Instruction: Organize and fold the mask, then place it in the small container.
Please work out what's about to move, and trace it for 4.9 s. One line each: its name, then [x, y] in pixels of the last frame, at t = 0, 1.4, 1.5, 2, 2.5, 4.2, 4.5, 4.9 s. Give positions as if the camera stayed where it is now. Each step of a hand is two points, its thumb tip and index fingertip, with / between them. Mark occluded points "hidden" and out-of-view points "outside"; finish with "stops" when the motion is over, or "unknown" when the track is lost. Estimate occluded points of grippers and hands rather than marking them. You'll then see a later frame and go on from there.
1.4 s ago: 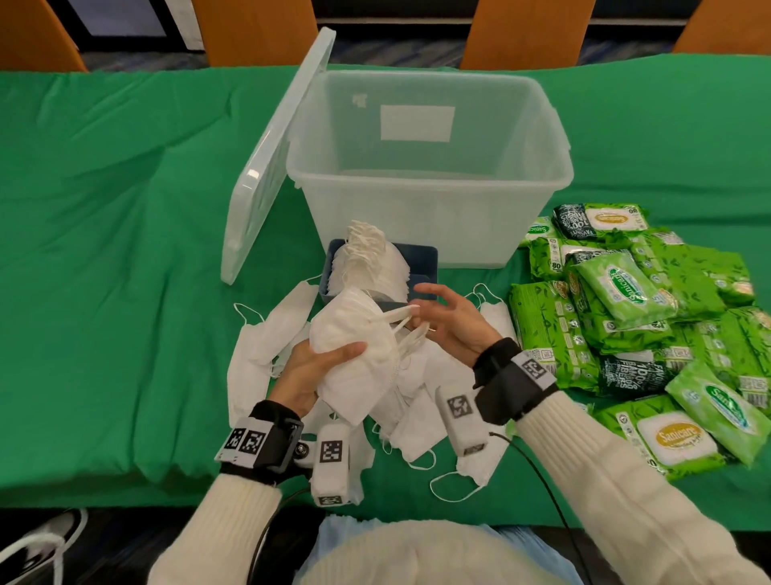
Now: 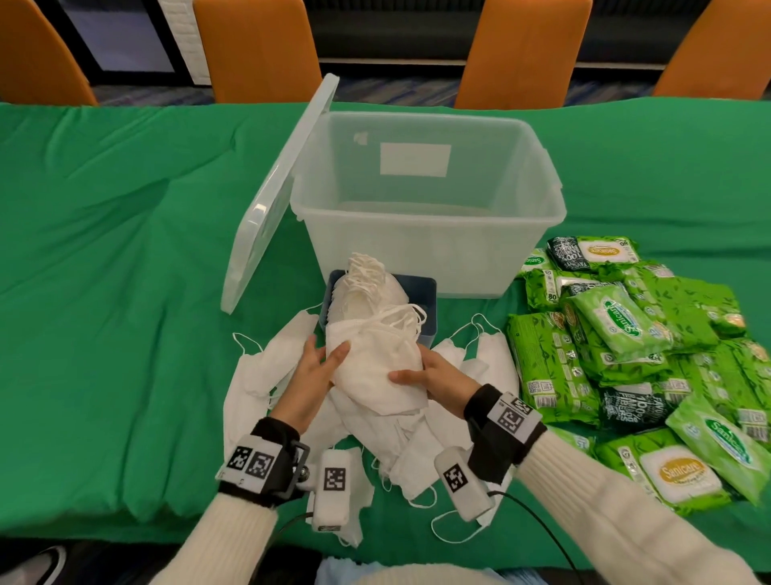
bunch of folded white masks: [375, 359] [438, 362] [438, 357] [393, 286] [363, 306] [372, 313] stops
left hand: [348, 339]/[322, 327] [357, 357]/[380, 354] [362, 332]/[387, 326] [343, 297]/[362, 299] [333, 301]/[361, 294] [332, 314]/[331, 286] [333, 322]/[329, 291] [335, 342]/[336, 295]
right hand: [386, 371]/[386, 344] [446, 392]/[444, 355] [443, 380]/[442, 346] [405, 301]/[403, 291] [375, 316]/[366, 303] [397, 278]/[403, 298] [384, 272]/[380, 298] [389, 274]/[403, 308]

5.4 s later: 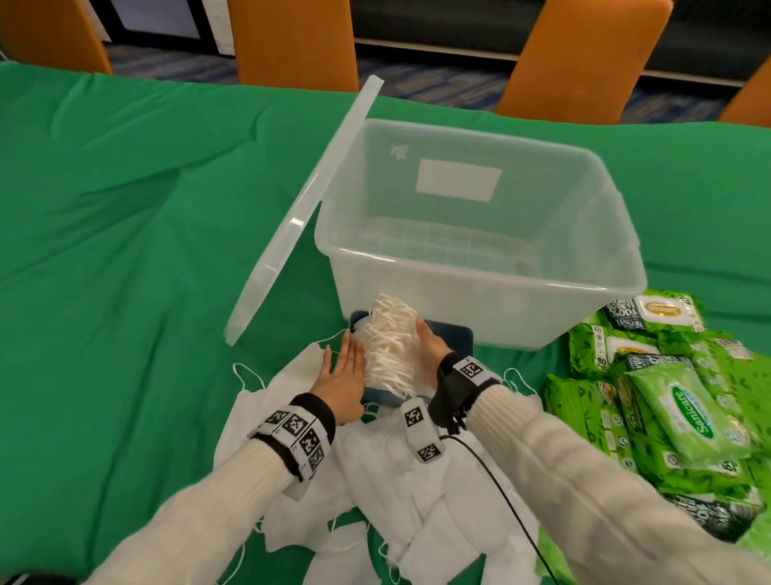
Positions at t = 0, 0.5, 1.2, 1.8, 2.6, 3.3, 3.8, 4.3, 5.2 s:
stack of long white masks: hidden [371, 478] [333, 450] [271, 487] [360, 473] [387, 487] [213, 497] [137, 528] [206, 469]
long white mask: hidden [448, 453] [448, 453] [449, 449] [432, 462] [391, 468] hidden hidden hidden
long white mask: [239, 428] [239, 428] [239, 428] [239, 428] [239, 428] [239, 428] [239, 428] [240, 462] [235, 452]
left hand: [349, 397]/[354, 341] [330, 453]/[328, 452] [319, 439]/[314, 415] [257, 458]/[253, 439] [364, 465]/[360, 445] [354, 433]/[384, 436] [213, 479]/[212, 464] [126, 529]/[121, 525] [212, 445]/[221, 432]
right hand: [413, 309]/[422, 339] [518, 464]/[505, 463] [491, 515]/[494, 500] [445, 563]/[426, 537] [439, 464]/[444, 428] [383, 449]/[401, 441] [302, 435]/[302, 436] [220, 498]/[231, 485] [215, 437]/[217, 405]

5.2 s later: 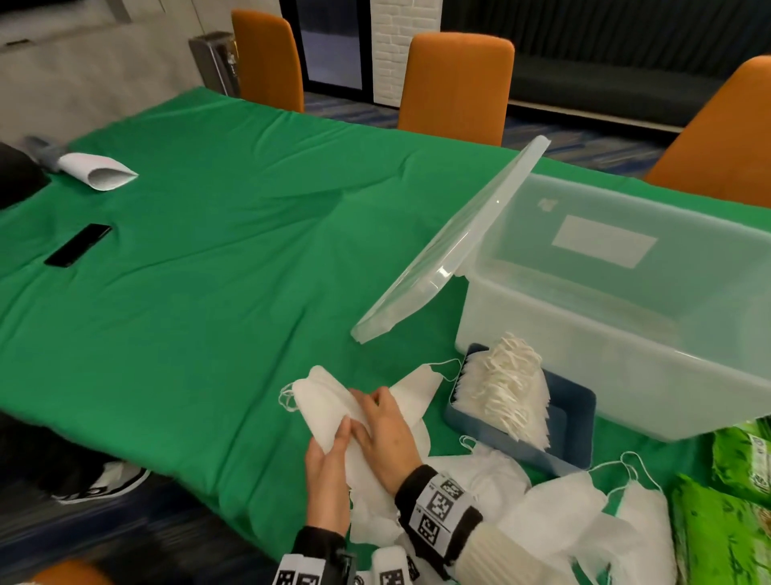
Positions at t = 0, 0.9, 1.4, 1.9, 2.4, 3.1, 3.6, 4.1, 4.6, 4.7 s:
stack of long white masks: [340, 437] [349, 451] [384, 449] [450, 479] [456, 492] [532, 493] [597, 521] [516, 519] [338, 457] [328, 456]
long white mask: [412, 393] [362, 387] [389, 445] hidden hidden hidden hidden hidden hidden hidden
long white mask: [644, 531] [644, 531] [644, 531] [644, 531] [617, 533] [735, 539] [590, 510] hidden hidden hidden
left hand: [345, 419]/[351, 411] [344, 438]/[341, 430] [354, 422]/[371, 424] [457, 465]/[454, 454] [461, 475]/[460, 464] [537, 475]/[536, 457] [593, 489]/[598, 481] [531, 498]/[516, 484] [349, 442]/[344, 435] [336, 439]/[330, 432]
right hand: [349, 413]/[352, 387] [383, 386]/[386, 375] [395, 446]/[406, 412] [482, 486]/[486, 457] [642, 540]/[661, 514] [770, 549]/outside [611, 507]/[635, 483] [553, 512]/[546, 476] outside/[536, 581] [512, 558]/[497, 542]

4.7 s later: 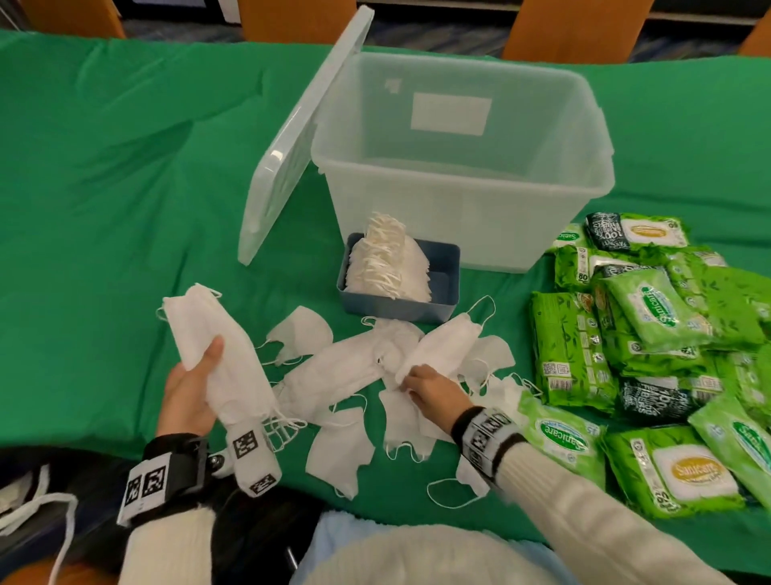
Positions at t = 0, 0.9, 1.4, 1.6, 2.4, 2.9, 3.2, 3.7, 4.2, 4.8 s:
stack of long white masks: [222, 358] [325, 351] [393, 337] [397, 337] [293, 320] [324, 344] [356, 337] [380, 344] [385, 362] [295, 323]
long white mask: [333, 372] [402, 301] [416, 334] [417, 336] hidden hidden hidden hidden hidden hidden
long white mask: [438, 351] [438, 351] [438, 351] [438, 351] [438, 351] [448, 360] [444, 304] [383, 339] hidden hidden
left hand: [221, 339]/[222, 340] [321, 335]/[320, 333] [380, 322]/[384, 316] [373, 310]/[387, 313] [293, 298]/[290, 305] [325, 321]/[321, 326] [355, 316]/[360, 318] [390, 336]/[384, 324] [398, 367]/[391, 347] [297, 303]/[296, 307]
right hand: [411, 389]/[400, 384] [418, 316]/[422, 319] [416, 344]/[421, 316] [413, 338]/[420, 317] [396, 396]/[392, 395] [455, 369]/[444, 352] [444, 294]/[458, 278] [383, 321]/[386, 305] [434, 266]/[445, 241] [354, 398]/[349, 398]

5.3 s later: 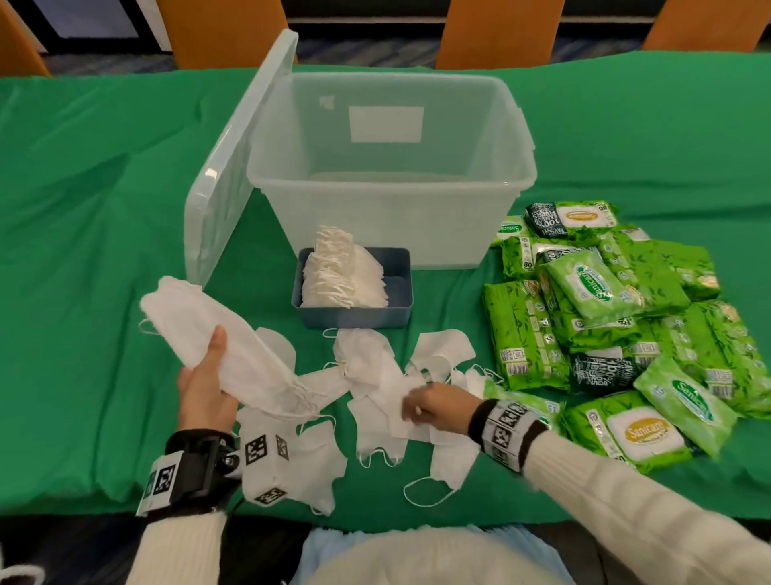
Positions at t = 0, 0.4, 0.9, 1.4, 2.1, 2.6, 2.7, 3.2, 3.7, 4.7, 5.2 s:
stack of long white masks: [224, 347] [249, 363] [269, 361] [336, 358] [320, 360] [307, 360] [307, 359] [298, 357] [190, 374] [306, 347] [303, 359]
long white mask: [457, 449] [460, 438] [405, 340] [330, 360] [401, 257] [274, 367] [281, 367] hidden hidden hidden hidden
long white mask: [371, 368] [371, 368] [371, 368] [371, 368] [371, 368] [371, 368] [371, 368] [371, 368] [367, 371] [304, 342] [290, 360]
left hand: [223, 326]/[223, 332] [238, 343]/[249, 349] [265, 344]/[267, 343] [303, 318]/[331, 333] [316, 334]/[321, 335] [304, 346]/[318, 337] [299, 346]/[310, 341] [295, 328]/[303, 336] [187, 352]/[193, 349] [282, 327]/[297, 325] [305, 340]/[303, 334]
right hand: [409, 413]/[399, 414] [474, 480]/[447, 467] [410, 315]/[423, 303] [324, 292]/[335, 279] [420, 197]/[433, 195] [336, 393]/[326, 398] [342, 396]/[333, 401] [335, 418]/[315, 411] [385, 389]/[402, 368] [329, 341]/[335, 324] [310, 365]/[315, 352]

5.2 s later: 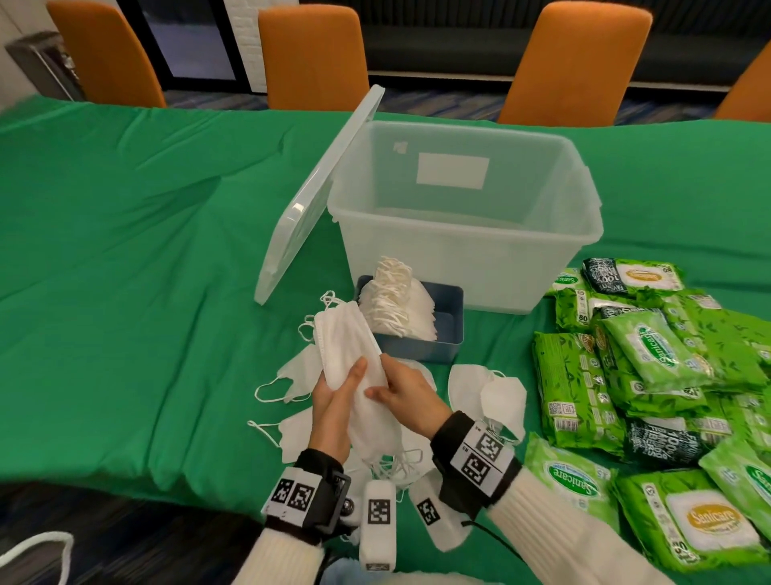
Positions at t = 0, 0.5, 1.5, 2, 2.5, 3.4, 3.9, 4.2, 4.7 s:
stack of long white masks: [358, 379] [335, 382] [284, 378] [349, 376] [352, 369] [373, 363] [434, 337] [420, 358] [420, 358]
long white mask: [296, 432] [335, 405] [404, 358] [380, 324] [353, 366] hidden hidden hidden hidden
left hand: [363, 361]/[360, 355] [333, 356]/[332, 360] [285, 354]/[290, 363] [339, 353]/[347, 357] [358, 347]/[360, 364] [383, 340]/[379, 336] [374, 289]/[380, 296] [374, 257]/[366, 258] [405, 284]/[387, 280]
right hand: [364, 386]/[369, 374] [335, 353]/[338, 334] [433, 370]/[428, 365] [411, 361]/[396, 331] [361, 432]/[341, 402] [366, 359]/[376, 331] [428, 351]/[429, 329] [438, 373]/[426, 342] [441, 369]/[426, 347]

